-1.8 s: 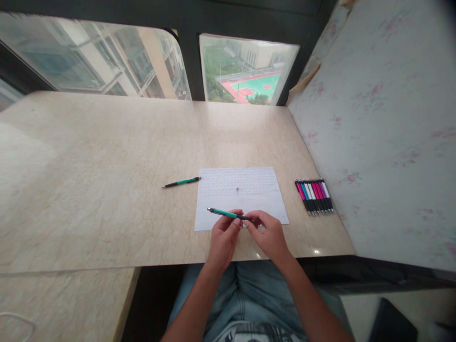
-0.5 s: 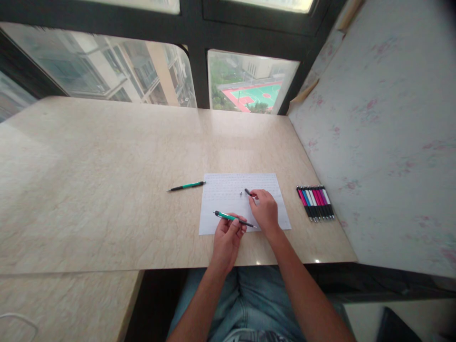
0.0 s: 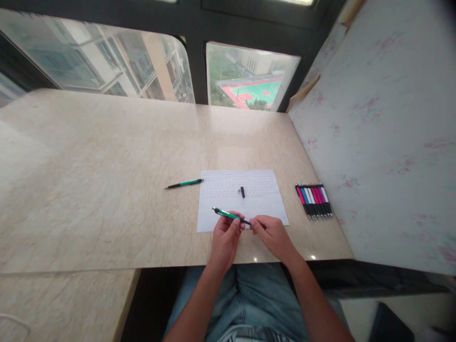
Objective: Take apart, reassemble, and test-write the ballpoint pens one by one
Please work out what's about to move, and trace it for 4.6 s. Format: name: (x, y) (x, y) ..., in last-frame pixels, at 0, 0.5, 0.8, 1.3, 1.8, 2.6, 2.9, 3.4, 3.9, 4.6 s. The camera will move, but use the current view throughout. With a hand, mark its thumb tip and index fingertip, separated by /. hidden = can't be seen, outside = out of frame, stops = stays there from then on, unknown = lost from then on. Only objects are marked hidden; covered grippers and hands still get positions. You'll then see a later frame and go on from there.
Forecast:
black lower pen tube: (247, 222) (251, 223) (251, 222) (251, 223) (251, 227) (254, 222) (255, 223) (253, 223) (254, 222) (258, 223)
left hand: (239, 220)/(236, 215) (239, 220)/(238, 216) (241, 221)/(239, 216) (241, 220)/(241, 219) (245, 225)/(245, 222) (242, 223)/(240, 218) (243, 222)/(241, 218) (243, 222)/(239, 218) (240, 221)/(238, 218) (235, 220)/(232, 216)
right hand: (252, 221)/(252, 233) (258, 223)/(255, 231) (256, 221)/(252, 231) (256, 225)/(252, 231) (254, 227)/(252, 239) (256, 224)/(255, 226) (260, 221)/(256, 231) (259, 222)/(256, 231) (259, 225)/(256, 228) (265, 225)/(261, 225)

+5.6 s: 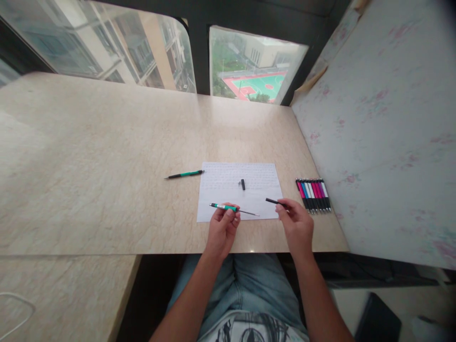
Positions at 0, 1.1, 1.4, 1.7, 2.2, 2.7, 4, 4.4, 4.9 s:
green pen barrel with clip: (225, 207) (229, 207) (228, 206) (228, 206) (227, 207) (228, 207) (228, 205) (237, 209) (232, 205)
black lower pen tube: (274, 201) (246, 186) stops
thin ink refill: (247, 213) (248, 214) (248, 214) (250, 215) (249, 215) (248, 215) (250, 188) stops
small metal pen spring: hidden hidden (256, 218) (264, 211) (251, 181) hidden hidden hidden hidden
left hand: (232, 211)/(230, 207) (239, 212)/(236, 208) (238, 211)/(236, 207) (238, 211)/(236, 208) (238, 211)/(236, 208) (238, 211)/(236, 208) (238, 210)/(237, 207) (246, 214)/(242, 211) (239, 211)/(237, 207)
right hand: (278, 207)/(277, 203) (254, 217)/(250, 218) (258, 219)/(253, 220) (267, 214)/(264, 215) (251, 183)/(249, 183) (252, 217)/(250, 220) (250, 206)/(246, 207) (250, 211)/(245, 217) (253, 211)/(249, 210)

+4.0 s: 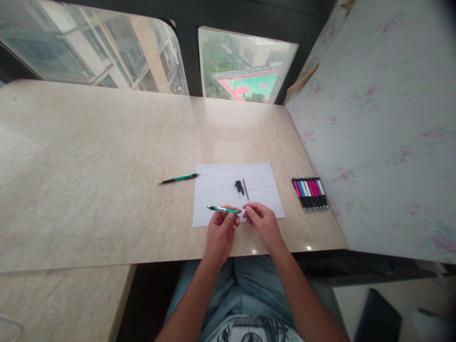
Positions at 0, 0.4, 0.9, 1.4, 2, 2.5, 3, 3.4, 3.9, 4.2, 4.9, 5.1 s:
green pen barrel with clip: (223, 209) (232, 213) (227, 209) (220, 209) (225, 211) (235, 215) (227, 211) (229, 211) (261, 190) stops
small white click mechanism piece: hidden hidden (246, 213) (249, 187) hidden hidden hidden hidden hidden hidden hidden hidden
left hand: (234, 214)/(233, 210) (242, 217)/(239, 213) (235, 214)/(233, 210) (232, 214)/(230, 210) (237, 216)/(235, 212) (243, 221)/(241, 217) (236, 217)/(234, 212) (241, 218)/(239, 211) (241, 216)/(238, 209) (239, 216)/(239, 209) (242, 220)/(245, 221) (242, 219)/(244, 220)
right hand: (247, 208)/(243, 209) (246, 214)/(242, 219) (250, 213)/(246, 212) (250, 189)/(248, 190) (245, 212)/(240, 215) (244, 213)/(241, 216) (246, 216)/(244, 218) (242, 223)/(239, 218) (268, 200)/(266, 200) (264, 200)/(262, 201) (249, 226)/(248, 231) (250, 223)/(249, 227)

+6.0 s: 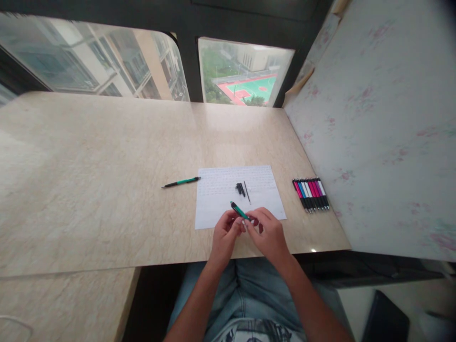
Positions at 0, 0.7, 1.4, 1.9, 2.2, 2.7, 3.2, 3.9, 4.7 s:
green pen barrel with clip: (239, 211) (225, 213) stops
thin ink refill: (247, 192) (247, 192) (247, 192) (247, 192) (247, 192) (247, 192) (251, 190) (256, 216) (246, 219)
small white click mechanism piece: hidden hidden (249, 189) (240, 214) (239, 215) hidden hidden hidden hidden
left hand: (242, 219)/(242, 216) (230, 215)/(231, 212) stops
right hand: (249, 220)/(246, 217) (255, 192)/(247, 187) (252, 193)/(248, 193) (243, 218)/(239, 217) (241, 217)/(237, 216) (250, 204)/(249, 203) (259, 199)/(258, 201) (273, 221)/(272, 222) (262, 211)/(255, 203)

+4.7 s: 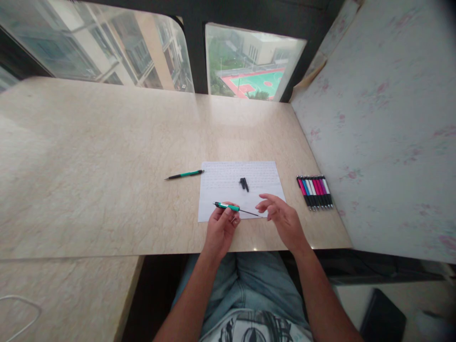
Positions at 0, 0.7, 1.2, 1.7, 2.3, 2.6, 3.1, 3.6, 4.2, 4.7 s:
black lower pen tube: (247, 185) (247, 185) (247, 185) (247, 185) (247, 185) (247, 185) (247, 185) (247, 185) (258, 187) (274, 216)
small metal pen spring: hidden hidden (255, 194) (263, 213) (253, 211) (254, 213) hidden hidden hidden hidden
right hand: (266, 205)/(259, 198) (252, 190)/(246, 182) (256, 196)/(257, 197) (267, 216)/(267, 215) (257, 214)/(256, 214) (257, 216)/(256, 218) (254, 217)/(253, 208) (245, 193)/(244, 178) (265, 191)/(261, 190) (285, 220)/(282, 217)

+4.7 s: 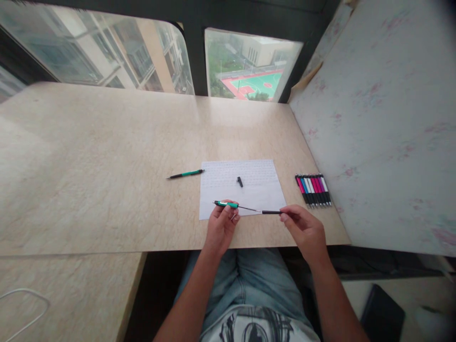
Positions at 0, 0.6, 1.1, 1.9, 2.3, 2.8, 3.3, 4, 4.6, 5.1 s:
black rubber pen grip: (240, 181) (240, 181) (240, 181) (240, 181) (240, 181) (240, 181) (240, 181) (240, 181) (261, 196) (274, 214)
black lower pen tube: (272, 212) (251, 209) (252, 212) (252, 212) (254, 213) (253, 214) (249, 213) (248, 212) (249, 210) (256, 210)
left hand: (231, 207)/(229, 203) (235, 209)/(234, 205) (237, 211)/(236, 206) (238, 211)/(237, 207) (240, 211)/(239, 208) (239, 212)/(238, 208) (237, 210)/(236, 206) (232, 209)/(231, 205) (233, 208)/(233, 205) (237, 209)/(235, 206)
right hand: (283, 216)/(281, 213) (261, 214)/(259, 214) (260, 212)/(257, 217) (260, 213)/(259, 219) (260, 213)/(260, 224) (259, 213)/(261, 226) (255, 216)/(257, 221) (241, 187)/(244, 184) (265, 201)/(264, 198) (272, 218)/(268, 215)

